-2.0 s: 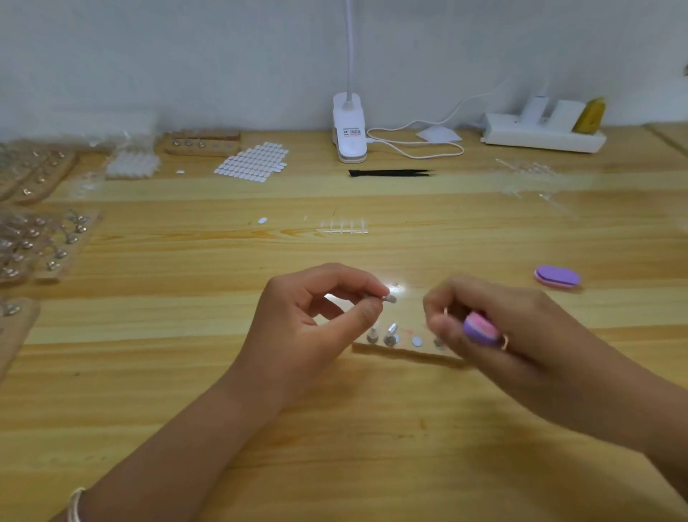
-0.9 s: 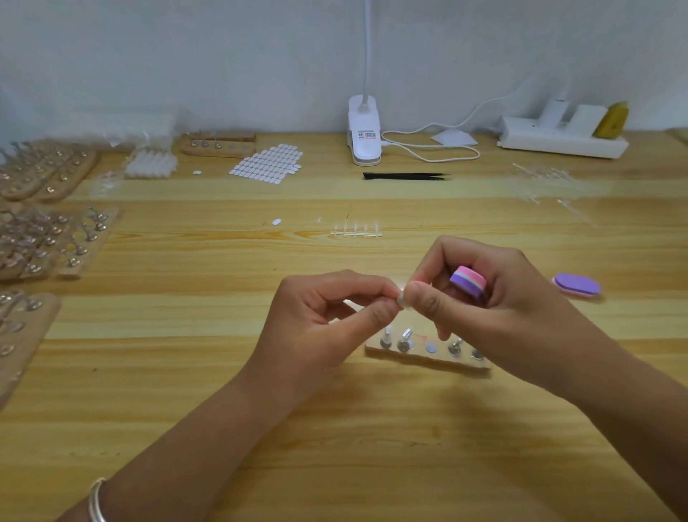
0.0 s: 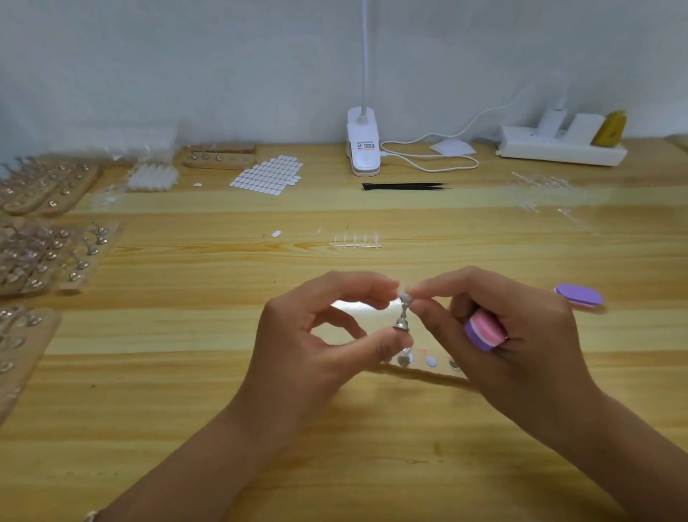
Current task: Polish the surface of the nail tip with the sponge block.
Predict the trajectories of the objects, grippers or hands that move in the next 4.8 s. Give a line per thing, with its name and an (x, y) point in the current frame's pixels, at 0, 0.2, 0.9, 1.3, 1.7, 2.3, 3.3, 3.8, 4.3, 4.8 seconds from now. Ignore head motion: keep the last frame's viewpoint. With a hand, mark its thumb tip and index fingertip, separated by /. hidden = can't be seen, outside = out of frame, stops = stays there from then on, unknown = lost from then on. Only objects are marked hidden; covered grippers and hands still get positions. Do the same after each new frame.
pink and purple sponge block: (485, 329) (487, 334) (415, 304) (398, 314) (424, 297) (419, 294) (459, 308) (484, 321) (462, 303) (421, 290)
metal stand with nail tip: (403, 314) (401, 319) (398, 324) (394, 314) (389, 303) (392, 302) (396, 296) (413, 313) (406, 310) (402, 307)
left hand: (410, 334)/(400, 283) (410, 337)/(401, 282) (409, 337)/(400, 297) (405, 338)/(400, 299) (401, 322)/(411, 292) (401, 318)/(410, 294) (402, 316)/(412, 277) (414, 330)/(417, 279) (413, 335)/(413, 292) (410, 322)/(412, 287)
right hand: (420, 301)/(412, 291) (414, 308)/(407, 297) (419, 311)/(406, 276) (416, 309)/(407, 273) (425, 301)/(445, 269) (429, 296)/(425, 265) (447, 321)/(426, 298) (424, 298)/(420, 291) (461, 326)/(443, 295) (421, 298)/(432, 259)

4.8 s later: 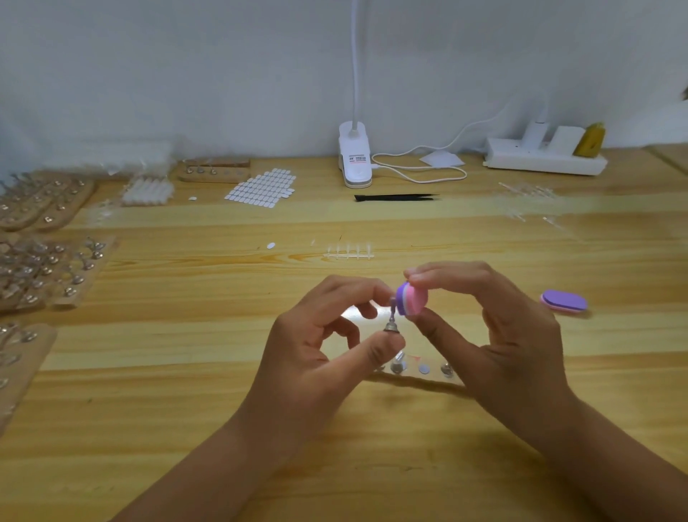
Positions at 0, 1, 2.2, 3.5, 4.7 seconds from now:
pink and purple sponge block: (411, 299) (409, 307) (412, 300) (463, 321) (511, 304)
metal stand with nail tip: (392, 316) (390, 320) (377, 303) (404, 325) (419, 361)
metal stand with nail tip: (446, 368) (446, 368) (446, 368) (446, 368) (444, 338)
left hand: (400, 331)/(401, 297) (400, 336)/(398, 292) (371, 308)/(386, 310) (404, 329)/(421, 326) (399, 372)/(401, 339)
right hand: (411, 306)/(419, 270) (415, 317)/(425, 298) (414, 300)/(417, 289) (404, 332)/(401, 313) (442, 341)/(445, 324)

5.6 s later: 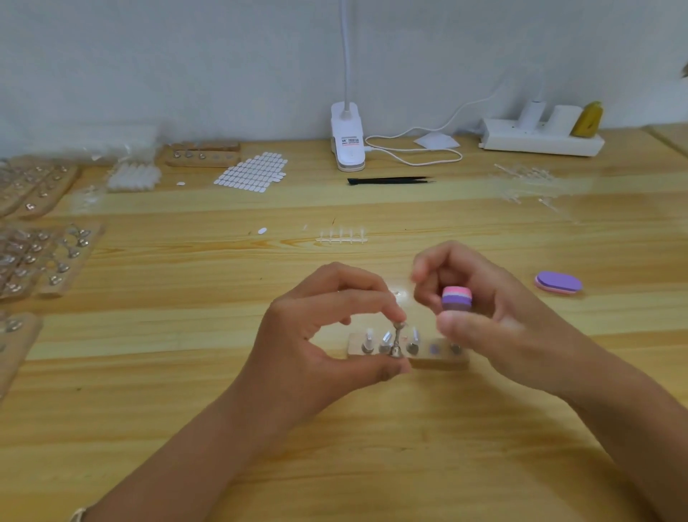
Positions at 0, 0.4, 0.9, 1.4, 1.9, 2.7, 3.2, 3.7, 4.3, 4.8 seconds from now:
pink and purple sponge block: (457, 298) (423, 290) (401, 287) (398, 293) (390, 304) (410, 285) (394, 301) (411, 279) (409, 282) (387, 292)
metal stand with nail tip: (397, 340) (382, 321) (378, 314) (379, 315) (379, 322) (379, 305) (377, 308) (369, 292) (363, 291) (374, 308)
left hand: (413, 365)/(406, 314) (406, 350)/(391, 301) (398, 340)/(388, 297) (400, 340)/(391, 301) (400, 343)/(395, 303) (401, 339)/(396, 296) (397, 347)/(394, 297) (390, 319)/(387, 275) (385, 313)/(374, 273) (394, 330)/(384, 288)
right hand: (418, 306)/(405, 297) (417, 302)/(405, 275) (399, 294)/(398, 268) (405, 293)/(396, 272) (406, 298)/(393, 284) (410, 288)/(412, 270) (398, 301)/(398, 285) (417, 279)/(418, 269) (413, 283)/(413, 273) (398, 291)/(393, 268)

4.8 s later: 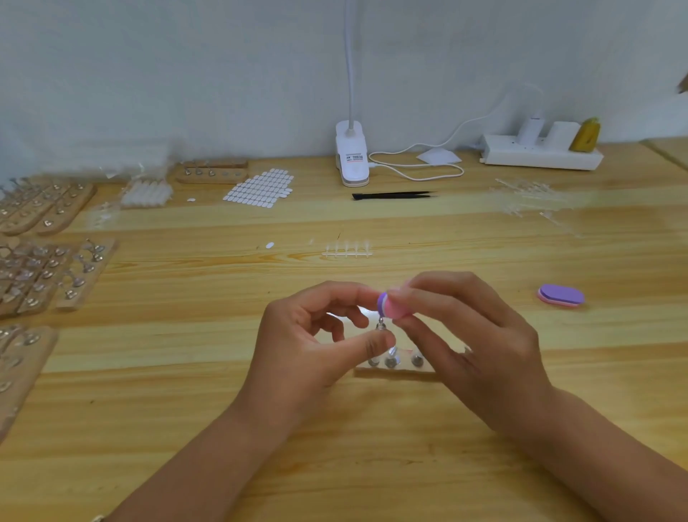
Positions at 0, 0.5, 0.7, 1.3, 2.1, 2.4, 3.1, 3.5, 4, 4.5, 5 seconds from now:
pink and purple sponge block: (392, 306) (401, 299) (406, 302) (416, 299) (406, 307) (406, 312) (406, 307) (401, 309) (449, 308) (449, 318) (459, 313)
metal stand with nail tip: (381, 322) (377, 309) (379, 308) (379, 308) (380, 314) (381, 313) (382, 301) (385, 305) (382, 297) (399, 316) (392, 323)
left hand: (399, 344)/(390, 302) (388, 340)/(383, 298) (394, 332)/(389, 296) (393, 330)/(388, 294) (390, 333)/(394, 300) (386, 329)/(393, 296) (374, 313)/(387, 293) (379, 316)/(390, 296) (370, 304)/(388, 294) (396, 326)/(404, 316) (407, 344)/(403, 288)
right hand: (403, 305)/(398, 283) (413, 296)/(404, 288) (413, 301)/(418, 279) (418, 295)/(421, 282) (411, 304)/(410, 292) (411, 309)/(410, 293) (412, 303)/(413, 284) (408, 303)/(410, 287) (449, 312)/(430, 291) (407, 306)/(403, 298) (403, 314)/(406, 310)

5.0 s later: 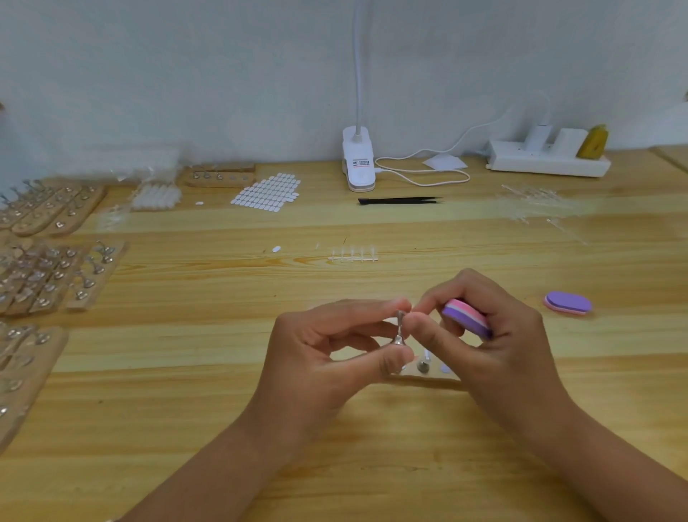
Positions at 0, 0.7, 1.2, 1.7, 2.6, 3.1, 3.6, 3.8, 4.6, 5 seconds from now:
pink and purple sponge block: (467, 320) (410, 303) (393, 320) (399, 314) (399, 317) (409, 298) (408, 300) (387, 316) (381, 319) (392, 314)
metal stand with nail tip: (399, 329) (389, 326) (389, 340) (391, 335) (395, 336) (389, 320) (383, 321) (389, 336) stops
left hand: (414, 350)/(410, 294) (401, 348)/(393, 309) (399, 350)/(400, 313) (400, 345)/(404, 305) (412, 351)/(410, 299) (401, 342)/(398, 295) (392, 342)/(391, 301) (399, 346)/(399, 305) (396, 347)/(398, 317) (397, 352)/(401, 321)
right hand: (409, 320)/(413, 316) (417, 309)/(411, 280) (407, 319)/(405, 289) (415, 315)/(412, 288) (413, 312)/(413, 285) (420, 305)/(419, 277) (418, 304)/(413, 283) (406, 317)/(397, 291) (409, 315)/(390, 287) (414, 314)/(398, 290)

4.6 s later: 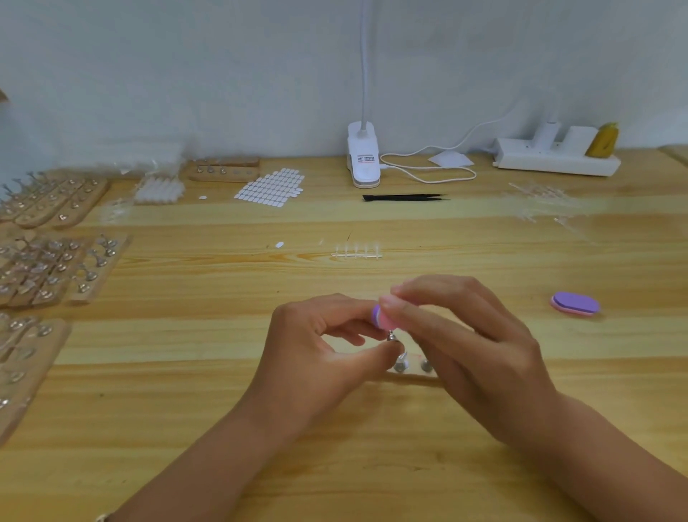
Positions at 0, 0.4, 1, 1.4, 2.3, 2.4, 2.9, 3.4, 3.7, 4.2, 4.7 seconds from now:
pink and purple sponge block: (385, 316) (396, 312) (409, 299) (420, 292) (467, 313) (466, 318) (515, 306) (510, 336) (518, 331) (529, 315) (482, 327)
metal stand with nail tip: (391, 336) (392, 336) (390, 317) (390, 306) (390, 304) (391, 306) (442, 312) (455, 364) (448, 359) (448, 359) hidden
metal stand with nail tip: (478, 360) (478, 360) (478, 360) (478, 360) (478, 360) (478, 360) (478, 360) (478, 360) (471, 358) (458, 331) (408, 329)
left hand: (400, 346)/(403, 315) (401, 351)/(406, 319) (402, 344)/(401, 301) (398, 335)/(399, 294) (381, 313)/(405, 311) (387, 319)/(404, 316) (413, 360)/(412, 314) (398, 367)/(398, 356) (387, 361)/(390, 355) (412, 368)/(410, 326) (405, 334)/(417, 339)
right hand: (414, 313)/(395, 285) (419, 312)/(403, 288) (420, 305)/(415, 279) (426, 298)/(426, 273) (467, 324)/(447, 313) (444, 321)/(434, 312) (438, 326)/(434, 302) (462, 384)/(450, 351) (471, 371)/(467, 354) (457, 350)/(453, 318) (425, 350)/(424, 317)

